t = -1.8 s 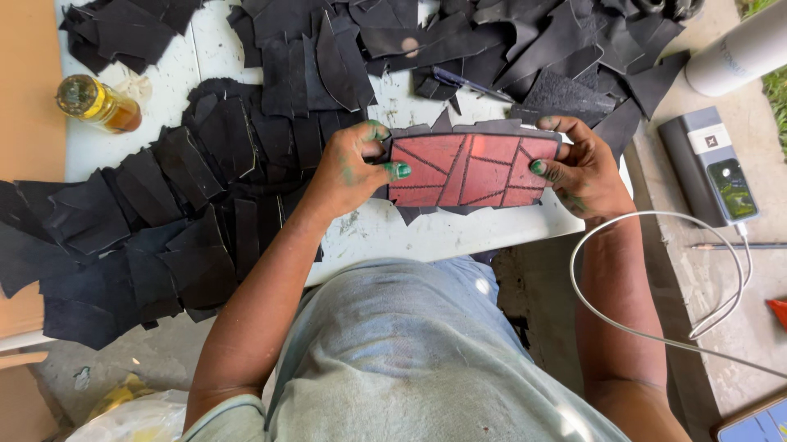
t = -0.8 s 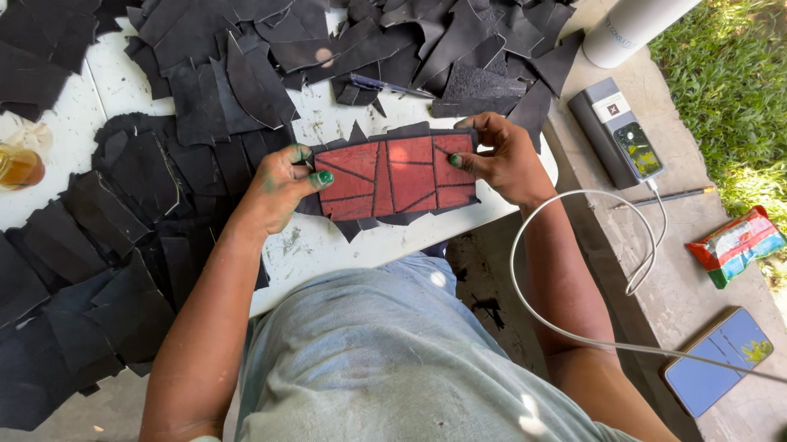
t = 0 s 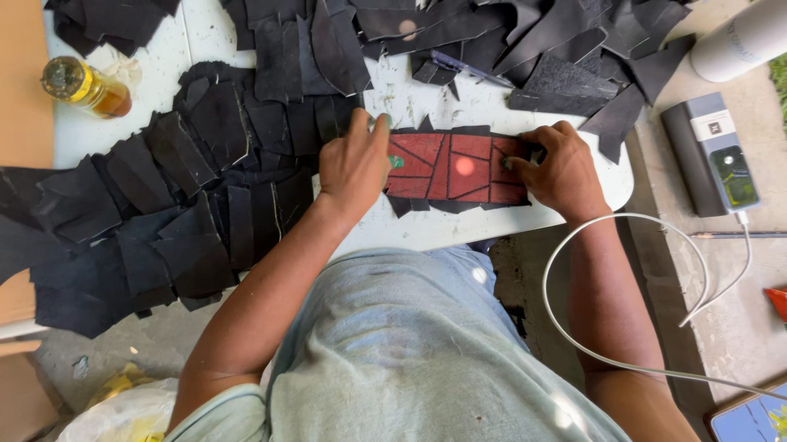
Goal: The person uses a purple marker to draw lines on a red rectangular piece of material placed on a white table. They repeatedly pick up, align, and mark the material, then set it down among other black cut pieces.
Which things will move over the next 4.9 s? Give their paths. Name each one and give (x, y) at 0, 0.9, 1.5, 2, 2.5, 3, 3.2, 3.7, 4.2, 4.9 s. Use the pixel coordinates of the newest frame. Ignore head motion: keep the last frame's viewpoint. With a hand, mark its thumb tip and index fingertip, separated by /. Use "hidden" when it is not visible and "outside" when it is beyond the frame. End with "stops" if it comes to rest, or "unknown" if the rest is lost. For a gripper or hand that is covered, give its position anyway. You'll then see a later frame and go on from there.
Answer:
red patterned rectangular template: (457, 168) (435, 171) (462, 158) (446, 171) (467, 158) (450, 168) (450, 169) (468, 155) (449, 165) (453, 167)
purple marker pen: (472, 70) (409, 100) (365, 132) (386, 99) (376, 150) (384, 101) (380, 102) (374, 133) (380, 112) (501, 95)
left hand: (389, 162)/(385, 130) (472, 224)/(452, 161) (467, 222)/(454, 185) (477, 218)/(457, 160) (477, 222)/(459, 189) (474, 219)/(456, 159) (474, 221)/(456, 160) (475, 221)/(460, 181) (475, 219)/(456, 157) (460, 195)/(475, 153)
right hand: (509, 164)/(524, 141) (411, 128)/(399, 111) (370, 163)/(375, 151) (389, 122)/(389, 108) (376, 166)/(379, 154) (386, 124)/(388, 111) (383, 125)/(389, 114) (375, 163)/(378, 150) (387, 121)/(391, 111) (487, 121)/(489, 114)

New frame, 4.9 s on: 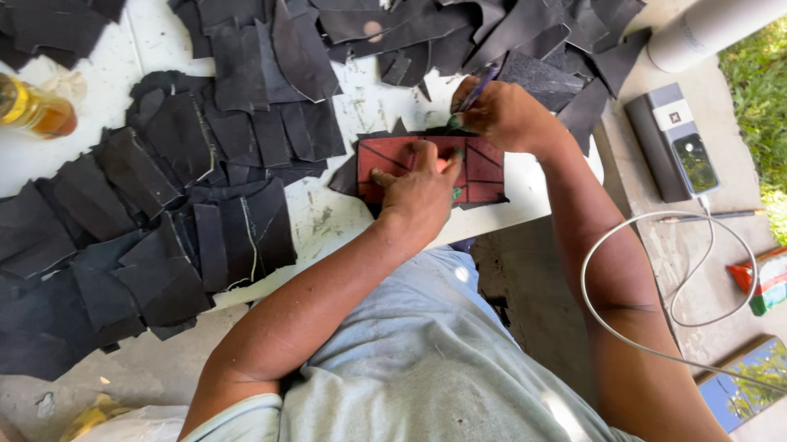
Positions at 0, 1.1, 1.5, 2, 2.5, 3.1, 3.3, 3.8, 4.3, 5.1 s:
purple marker pen: (473, 95) (415, 99) (521, 110) (374, 96) (377, 96) (472, 96) (527, 104) (534, 120) (530, 149) (529, 171)
left hand: (439, 196)/(451, 153) (438, 194)/(452, 155) (442, 199)/(451, 154) (435, 196)/(445, 161) (438, 195)/(446, 157) (438, 183)/(452, 151) (446, 186)/(458, 159) (456, 186)/(478, 153) stops
right hand: (461, 121)/(463, 113) (410, 124)/(407, 118) (512, 132)/(509, 120) (371, 121)/(364, 111) (375, 124)/(368, 114) (459, 122)/(458, 114) (510, 127)/(511, 118) (515, 146)/(517, 136) (517, 168)/(513, 157) (510, 190)/(509, 184)

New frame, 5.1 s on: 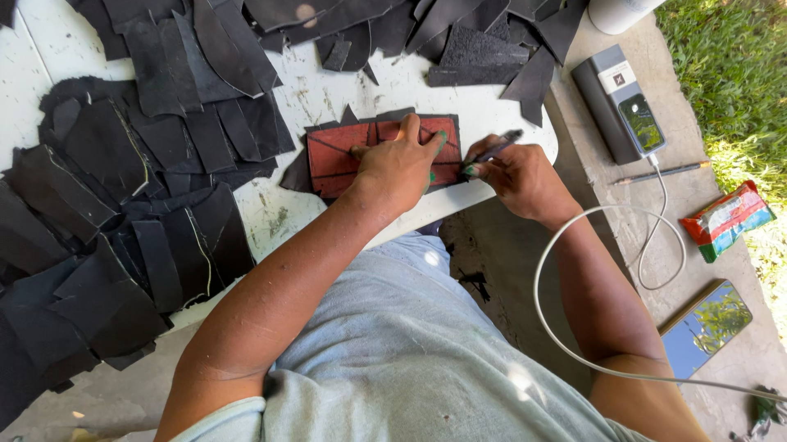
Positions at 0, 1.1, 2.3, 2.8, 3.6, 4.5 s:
purple marker pen: (491, 151) (483, 153) (497, 154) (480, 161) (466, 165) (438, 177)
left hand: (416, 172)/(435, 133) (415, 170)/(436, 133) (422, 169)/(432, 132) (415, 165)/(427, 139) (395, 167)/(435, 137) (358, 169)/(417, 145)
right hand: (474, 172)/(472, 166) (473, 173)/(467, 159) (480, 174)/(476, 167) (469, 179)/(465, 170) (443, 185)/(443, 173) (419, 193)/(415, 186)

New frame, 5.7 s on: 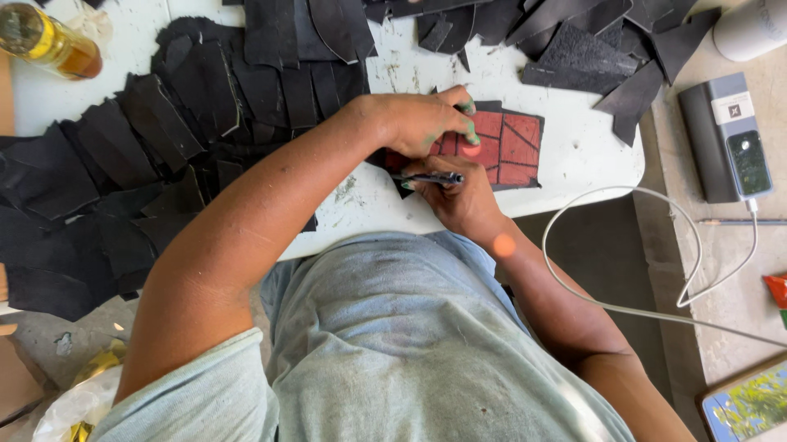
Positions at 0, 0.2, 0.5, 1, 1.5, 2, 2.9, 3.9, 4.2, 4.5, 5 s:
purple marker pen: (432, 178) (454, 175) (456, 176) (498, 172) (466, 172) (523, 113) (400, 137) (409, 142) (407, 142) (412, 138) (388, 130)
left hand: (423, 151)/(471, 144) (419, 150)/(471, 146) (423, 154)/(473, 146) (413, 154)/(471, 143) (409, 150)/(461, 144) (475, 194)/(478, 159) (485, 218)/(478, 179) (483, 218)/(475, 181) (483, 218)/(474, 182) (482, 218)/(472, 182) (478, 212)/(470, 181)
right hand: (422, 187)/(420, 175) (430, 182)/(428, 170) (445, 183)/(440, 170) (481, 187)/(477, 181) (457, 185)/(449, 175) (499, 135)/(498, 128) (395, 163)/(395, 154) (398, 163)/(398, 155) (399, 163)/(399, 154) (398, 164)/(399, 156) (391, 144)/(395, 135)

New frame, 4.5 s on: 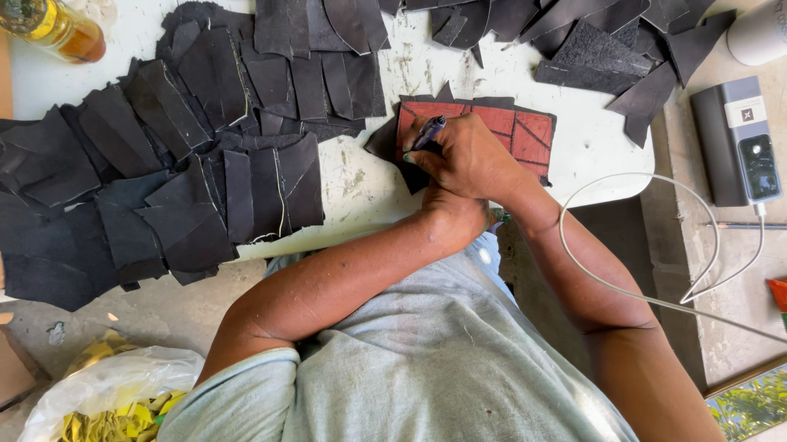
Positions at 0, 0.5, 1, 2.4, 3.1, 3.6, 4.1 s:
red patterned rectangular template: (477, 136) (483, 139) (472, 150) (475, 145) (491, 62) (479, 35) (479, 35)
purple marker pen: (425, 135) (400, 126) (401, 81) (618, 127) (565, 115) (708, 66) (711, 33)
black leather patchwork panel: (465, 140) (465, 140) (465, 140) (465, 140) (463, 148) (511, 123) (518, 95)
left hand: (489, 218)/(480, 182) (486, 212)/(478, 181) (473, 192)/(481, 159) (504, 176)/(536, 135) (482, 114)/(479, 10) (429, 67)/(449, 83) (427, 84)/(456, 64)
right hand: (410, 160)/(412, 153) (403, 140)/(407, 131) (408, 99)/(407, 85) (576, 143)/(580, 138) (543, 153)/(571, 118) (596, 135)/(610, 82) (612, 101)/(637, 56)

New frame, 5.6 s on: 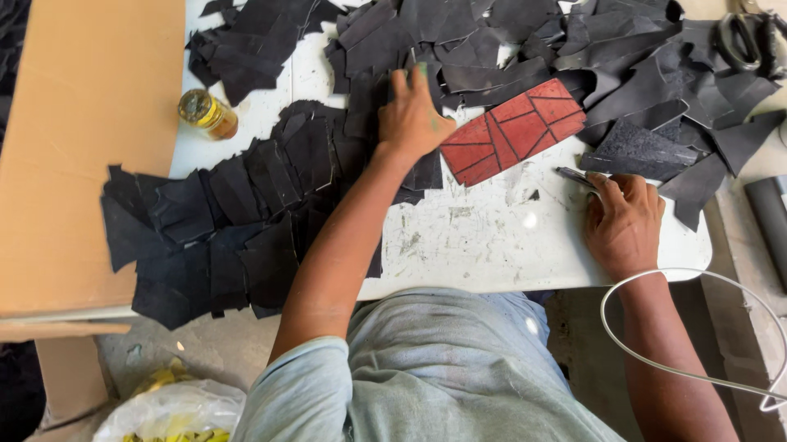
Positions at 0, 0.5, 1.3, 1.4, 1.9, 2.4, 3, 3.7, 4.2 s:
red patterned rectangular template: (513, 131) (513, 131) (513, 131) (513, 131) (513, 131) (513, 131) (513, 131) (510, 139) (541, 107)
purple marker pen: (588, 183) (616, 193) stops
black leather patchwork panel: (391, 104) (355, 52) (465, 98) (470, 109) (442, 139) (434, 131) (504, 239) (507, 234) (507, 227)
left hand: (447, 118)/(416, 62) (291, 55)/(295, 45) (432, 139)/(434, 117) (454, 152)/(451, 130) (415, 156)/(415, 140) (406, 187)/(402, 167) (473, 210)/(482, 207) (448, 207)/(452, 195) (448, 201)/(440, 176)
right hand: (597, 203)/(594, 181) (520, 185)/(524, 156) (466, 130)/(487, 99) (468, 136)/(489, 104) (456, 166)/(471, 146) (490, 134)/(487, 102) (512, 214)/(548, 176) (551, 137)/(581, 110) (611, 82)/(625, 85)

